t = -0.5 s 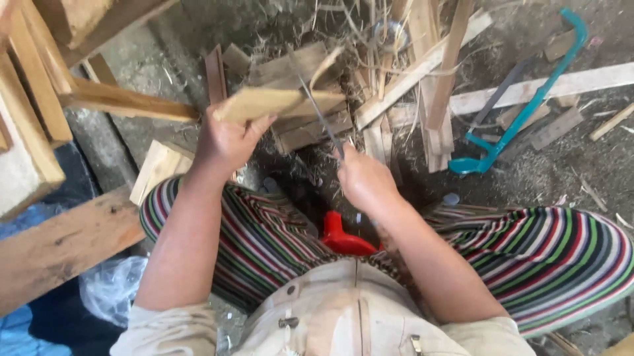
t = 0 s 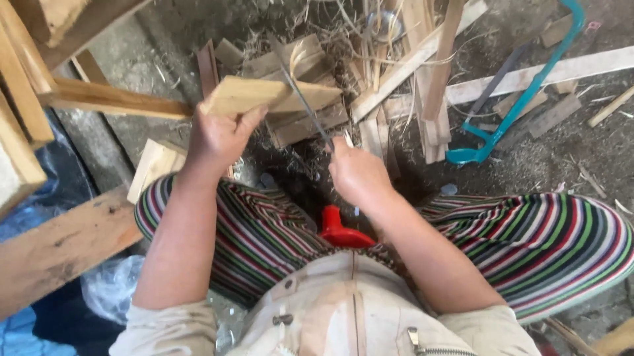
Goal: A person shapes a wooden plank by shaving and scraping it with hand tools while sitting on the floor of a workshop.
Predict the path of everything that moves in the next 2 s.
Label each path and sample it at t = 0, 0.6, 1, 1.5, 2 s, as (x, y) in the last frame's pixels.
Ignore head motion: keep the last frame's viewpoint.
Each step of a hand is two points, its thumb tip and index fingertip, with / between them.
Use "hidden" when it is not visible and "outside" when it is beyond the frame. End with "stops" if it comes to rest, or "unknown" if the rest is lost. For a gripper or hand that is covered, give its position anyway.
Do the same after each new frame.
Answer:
long metal knife: (311, 113) (333, 113) (288, 120) (325, 116) (304, 118)
left hand: (265, 112)/(260, 102) (268, 116)/(263, 109) (266, 109)/(259, 98) (258, 107)/(255, 96) (249, 100)/(239, 85)
right hand: (336, 163)/(338, 154) (347, 154)/(349, 148) (332, 177)/(336, 160) (344, 163)/(345, 150) (333, 169)/(335, 154)

